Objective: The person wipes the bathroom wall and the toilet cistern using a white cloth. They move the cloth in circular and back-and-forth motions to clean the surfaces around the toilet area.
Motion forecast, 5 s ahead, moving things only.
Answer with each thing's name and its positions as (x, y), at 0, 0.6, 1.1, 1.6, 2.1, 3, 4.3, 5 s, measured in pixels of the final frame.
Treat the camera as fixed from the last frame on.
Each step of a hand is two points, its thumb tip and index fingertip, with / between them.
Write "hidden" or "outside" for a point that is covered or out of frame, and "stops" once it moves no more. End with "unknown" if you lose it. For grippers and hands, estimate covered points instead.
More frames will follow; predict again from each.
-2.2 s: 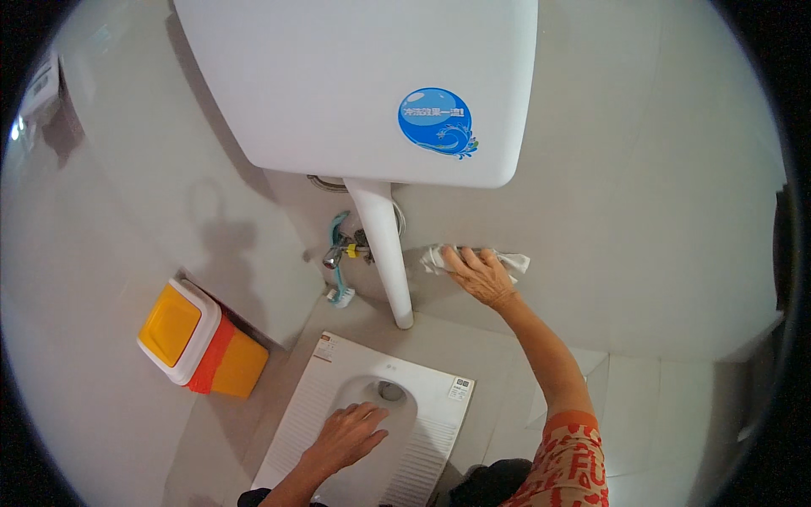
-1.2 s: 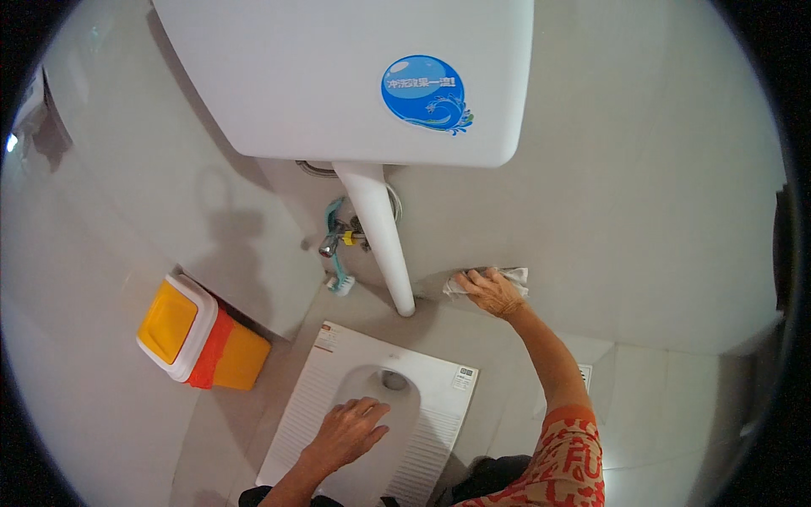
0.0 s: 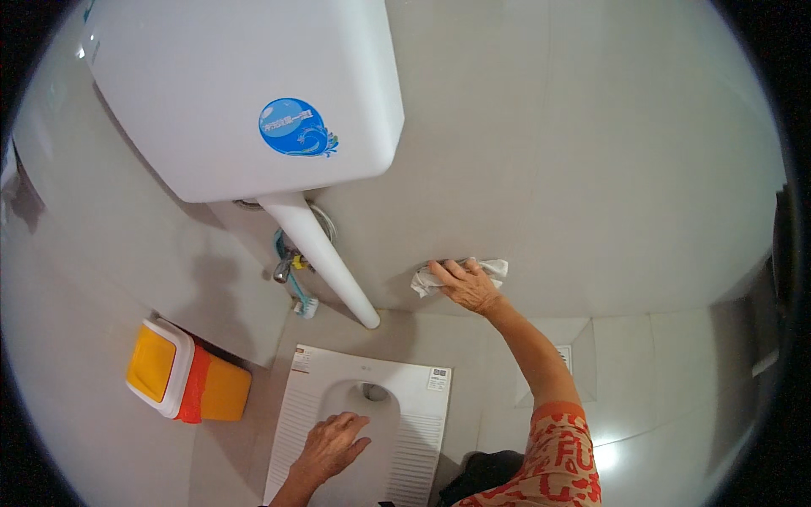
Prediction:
white cloth: (460, 271) (611, 167) (518, 127) (679, 181) (533, 110) (680, 207) (666, 223) (526, 187)
left hand: (368, 442)/(366, 422) (376, 442)/(375, 421) (395, 432)/(394, 412) (405, 435)/(406, 416) (392, 437)/(393, 417) (399, 436)/(402, 415) (389, 438)/(390, 421) (397, 439)/(396, 419)
right hand: (443, 289)/(438, 274) (608, 174)/(624, 152) (516, 135)/(516, 118) (671, 181)/(692, 176) (518, 128)/(526, 99) (674, 201)/(691, 207) (655, 217)/(674, 224) (517, 197)/(520, 185)

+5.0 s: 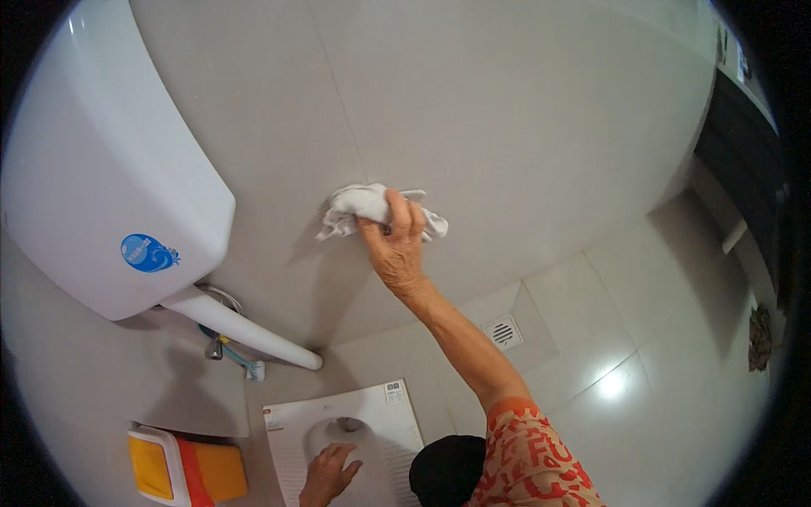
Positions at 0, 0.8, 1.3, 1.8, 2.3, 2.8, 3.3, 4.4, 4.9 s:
white cloth: (374, 209) (544, 228) (418, 243) (471, 242) (520, 267) (363, 263) (241, 248) (262, 304) (329, 328)
left hand: (362, 465)/(354, 448) (368, 471)/(364, 456) (376, 475)/(371, 461) (376, 473)/(370, 458) (371, 475)/(366, 458) (380, 501)/(374, 483) outside outside outside
right hand: (370, 222)/(365, 211) (529, 236)/(546, 224) (418, 252)/(424, 243) (470, 244)/(483, 230) (508, 269)/(514, 269) (374, 278)/(369, 262) (230, 276)/(240, 233) (287, 317)/(264, 307) (324, 346)/(296, 341)

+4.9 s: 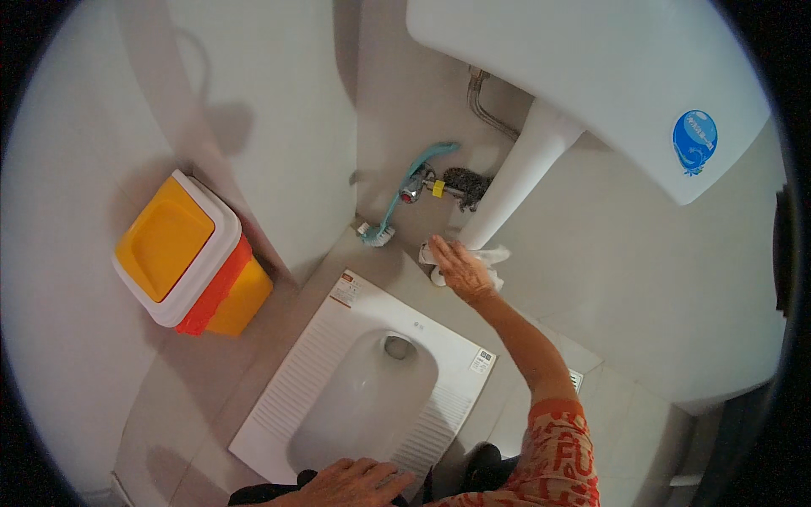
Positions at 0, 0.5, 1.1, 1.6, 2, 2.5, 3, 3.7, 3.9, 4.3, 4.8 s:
white cloth: (469, 262) (477, 256) (547, 203) (494, 237) (431, 290) (265, 5) (325, 30) (360, 167) (342, 127) (353, 109) (348, 233)
left hand: (389, 506)/(404, 479) outside/(398, 490) outside/(395, 489) (379, 504)/(396, 475) (379, 465)/(386, 425) (192, 36)/(158, 13) (209, 38)/(155, 19) (207, 42)/(158, 25) (196, 45)/(149, 28) stops
right hand: (448, 270)/(433, 247) (462, 258)/(442, 243) (523, 227)/(544, 197) (455, 244)/(492, 227) (415, 307)/(422, 295) (202, 68)/(250, 4) (278, 61)/(322, 23) (342, 175)/(364, 162) (303, 153)/(336, 121) (319, 129)/(341, 100) (351, 216)/(343, 217)

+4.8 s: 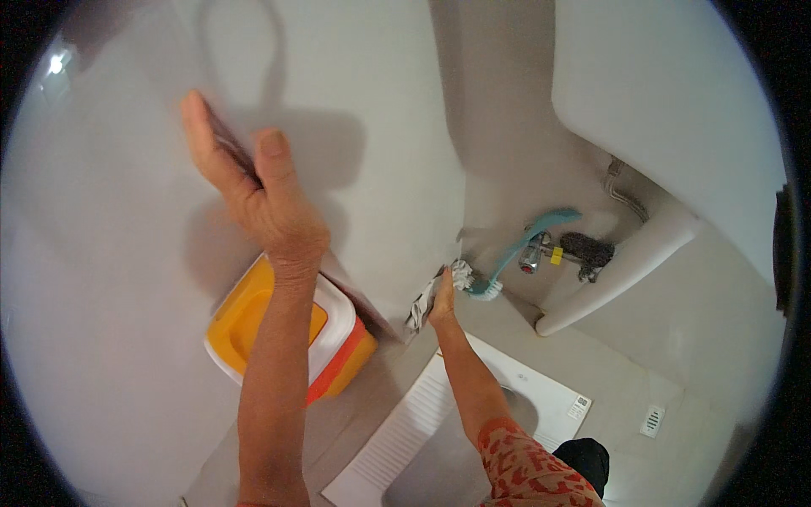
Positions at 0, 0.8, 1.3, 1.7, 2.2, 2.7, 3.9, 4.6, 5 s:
white cloth: (444, 284) (429, 198) (422, 300) (417, 150) (458, 107) (447, 250) (471, 163) (475, 133) (441, 124)
left hand: (266, 127)/(195, 103) (285, 129)/(208, 99) (271, 135)/(198, 103) (281, 132)/(205, 101) (271, 143)/(197, 112) (273, 140)/(204, 105) (279, 136)/(205, 101) (276, 141)/(203, 105) (276, 142)/(203, 106)
right hand: (447, 268)/(437, 267) (395, 235)/(424, 190) (424, 285)/(435, 277) (370, 215)/(398, 146) (434, 140)/(460, 102) (433, 262)/(453, 239) (469, 206)/(469, 198) (487, 167)/(472, 139) (423, 178)/(423, 116)

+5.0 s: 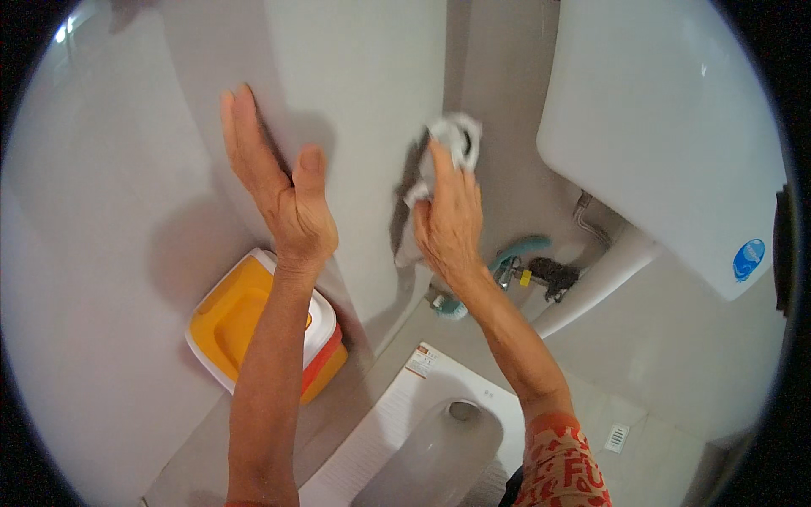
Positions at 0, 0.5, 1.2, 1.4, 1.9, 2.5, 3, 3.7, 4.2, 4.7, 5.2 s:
white cloth: (446, 152) (435, 207) (567, 390) (614, 394) (689, 372) (689, 360) (732, 288) (749, 276) (763, 210) (752, 252) hidden
left hand: (314, 145)/(241, 96) (324, 143)/(253, 90) (346, 134)/(279, 88) (322, 133)/(264, 92) (583, 392)/(586, 380) (693, 355)/(691, 338) (735, 316)/(738, 296) (751, 308)/(759, 267) (762, 242)/(773, 190) (752, 283)/(764, 244) unknown
right hand: (423, 200)/(432, 143) (393, 234)/(426, 202) (549, 378)/(547, 348) (618, 375)/(616, 363) (701, 372)/(689, 357) unknown

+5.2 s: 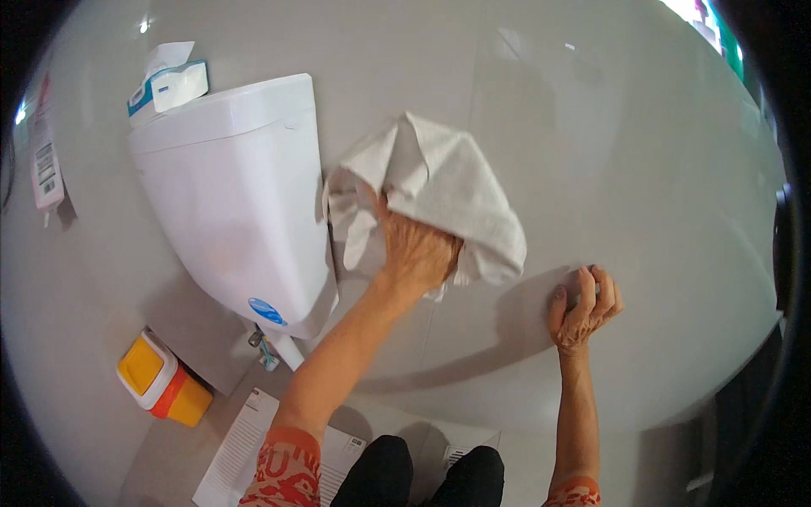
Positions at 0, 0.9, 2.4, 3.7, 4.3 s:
white cloth: (431, 190) (410, 336) (466, 269) (597, 186) (541, 124)
left hand: (465, 224)/(458, 193) (439, 354)/(435, 333) (453, 329)/(449, 273) (479, 276)/(455, 240) (486, 283)/(462, 245)
right hand: (568, 288)/(582, 269) (558, 287)/(586, 270) (419, 293)/(442, 273) (576, 177)/(580, 154) (533, 122)/(516, 76)

